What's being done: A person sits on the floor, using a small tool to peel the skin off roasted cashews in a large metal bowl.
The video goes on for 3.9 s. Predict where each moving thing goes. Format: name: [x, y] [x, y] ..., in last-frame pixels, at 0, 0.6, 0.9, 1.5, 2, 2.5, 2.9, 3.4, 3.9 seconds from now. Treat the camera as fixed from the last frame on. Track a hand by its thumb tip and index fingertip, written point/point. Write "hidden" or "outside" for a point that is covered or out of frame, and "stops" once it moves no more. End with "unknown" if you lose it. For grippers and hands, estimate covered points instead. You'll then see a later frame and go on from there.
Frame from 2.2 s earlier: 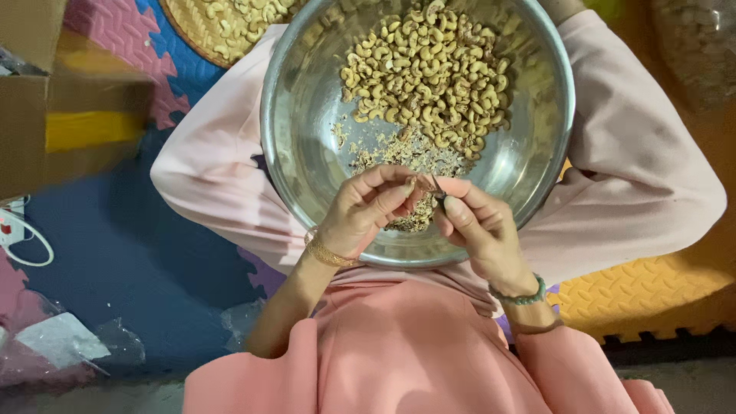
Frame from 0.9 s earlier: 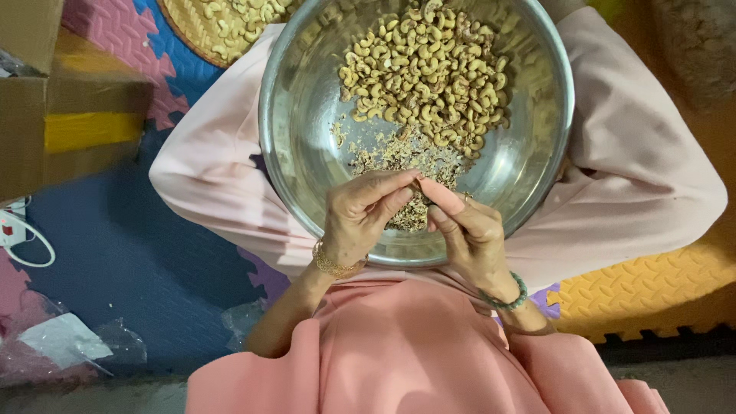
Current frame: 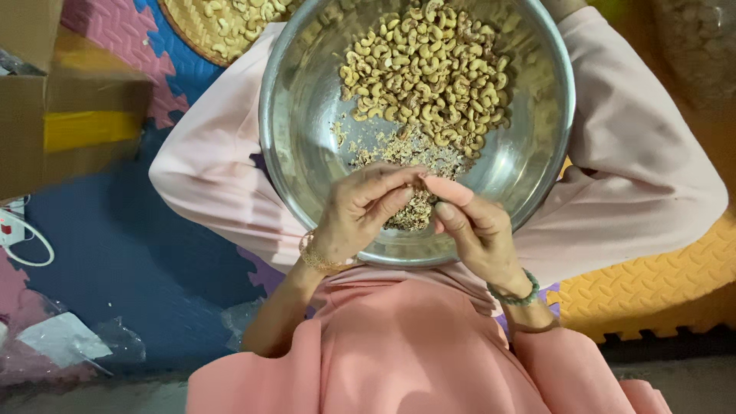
small black-handled peeling knife: [435, 200] [420, 214] [416, 219] [417, 216] [423, 210] [426, 210] [427, 208] [421, 211] [418, 202]
roasted cashew: [416, 183] [407, 186] [399, 186] [403, 183] [405, 180] [407, 194] [411, 194] [407, 200] [403, 192]
left hand: [405, 188]/[422, 168] [389, 187]/[395, 176] [386, 189]/[392, 177] [389, 188]/[396, 176] [391, 194]/[400, 169] [404, 208]/[405, 177] [408, 210]/[407, 181] [408, 212]/[406, 191] [398, 202]/[400, 187]
right hand: [440, 205]/[428, 178] [428, 219]/[412, 192] [424, 226]/[407, 200] [427, 220]/[407, 197] [433, 217]/[413, 189] [434, 218]/[419, 190] [435, 216]/[421, 188] [428, 215]/[414, 194] [427, 205]/[412, 187]

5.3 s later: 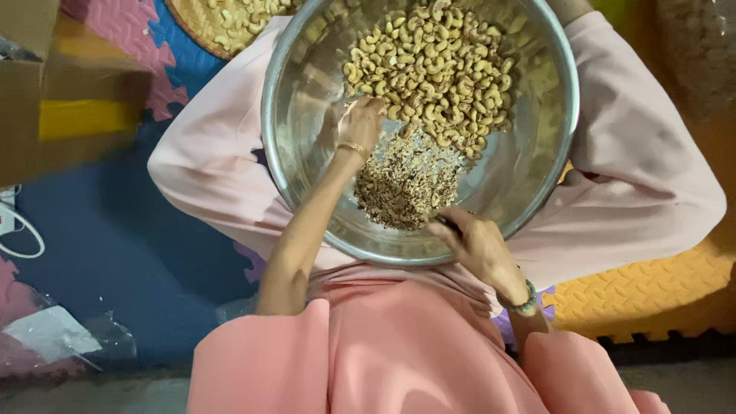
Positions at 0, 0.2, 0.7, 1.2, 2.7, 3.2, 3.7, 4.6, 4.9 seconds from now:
small black-handled peeling knife: [444, 221] [448, 201] [457, 182] [452, 179] [445, 187] [449, 199] [450, 187] [439, 192] [436, 192]
roasted cashew: hidden [391, 110] [410, 158] [418, 158] [394, 136] hidden hidden hidden hidden
roasted cashew: hidden hidden hidden hidden hidden hidden [390, 132] [419, 174] [421, 171]
left hand: [383, 117]/[385, 105] [393, 117]/[392, 104] [399, 157]/[409, 139] [408, 166]/[418, 139] [391, 141]/[392, 132] [350, 88]/[359, 88] [390, 141]/[391, 130] [407, 176]/[419, 161] [410, 167]/[422, 154]
right hand: [428, 229]/[429, 213] [453, 211]/[441, 190] [463, 189]/[450, 154] [460, 187]/[445, 154] [453, 188]/[435, 159] [439, 210]/[431, 190] [458, 188]/[444, 167] [447, 199]/[434, 171] [445, 202]/[436, 172]

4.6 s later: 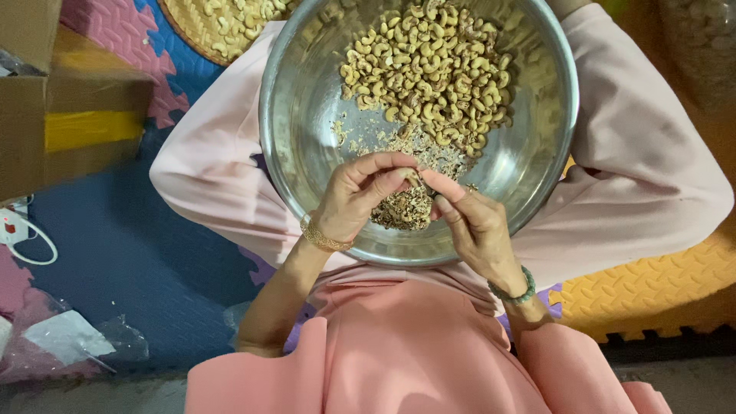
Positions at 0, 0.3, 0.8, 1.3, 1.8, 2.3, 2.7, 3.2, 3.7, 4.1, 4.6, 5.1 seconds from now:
left hand: [400, 178]/[412, 162] [403, 169]/[414, 156] [408, 165]/[419, 154] [409, 164]/[418, 156] [408, 165]/[416, 156] [410, 167]/[420, 156] [409, 168]/[418, 157] [408, 171]/[418, 158] [406, 166]/[416, 155] [406, 171]/[417, 159] [406, 165]/[411, 150] [409, 164]/[414, 151]

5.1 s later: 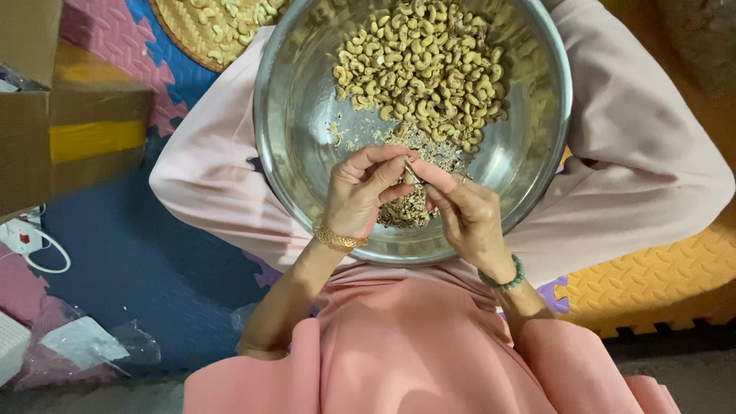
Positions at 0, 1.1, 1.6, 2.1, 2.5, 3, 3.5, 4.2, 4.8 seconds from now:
small black-handled peeling knife: [421, 182] [432, 181] [425, 179] [432, 179] [426, 181] [424, 180] [431, 179] [449, 175] [433, 184]
left hand: [399, 161]/[403, 148] [397, 170]/[403, 156] [394, 165]/[402, 141] [402, 166]/[412, 140] [403, 162]/[409, 143] [404, 162]/[408, 141] [407, 164]/[412, 144] [406, 161]/[415, 138] [409, 169]/[420, 145]
right hand: [430, 187]/[417, 162] [444, 187]/[428, 163] [432, 186]/[425, 159] [441, 187]/[428, 161] [434, 188]/[423, 164] [433, 190]/[422, 169] [439, 185]/[427, 155] [461, 179]/[446, 150] [441, 190]/[432, 158]

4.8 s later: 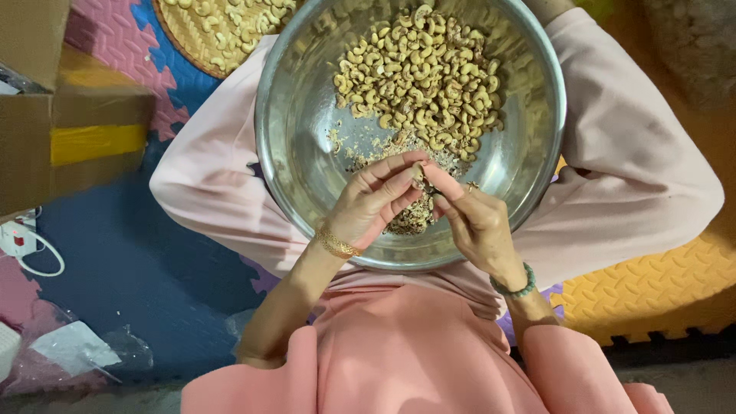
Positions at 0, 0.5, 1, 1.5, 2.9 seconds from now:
roasted cashew: [417, 174] [421, 175] [424, 173] [423, 187] [424, 192]
left hand: [408, 176]/[419, 152] [410, 175]/[420, 149] [417, 188]/[423, 153] [420, 204]/[424, 165] [416, 203]/[424, 167]

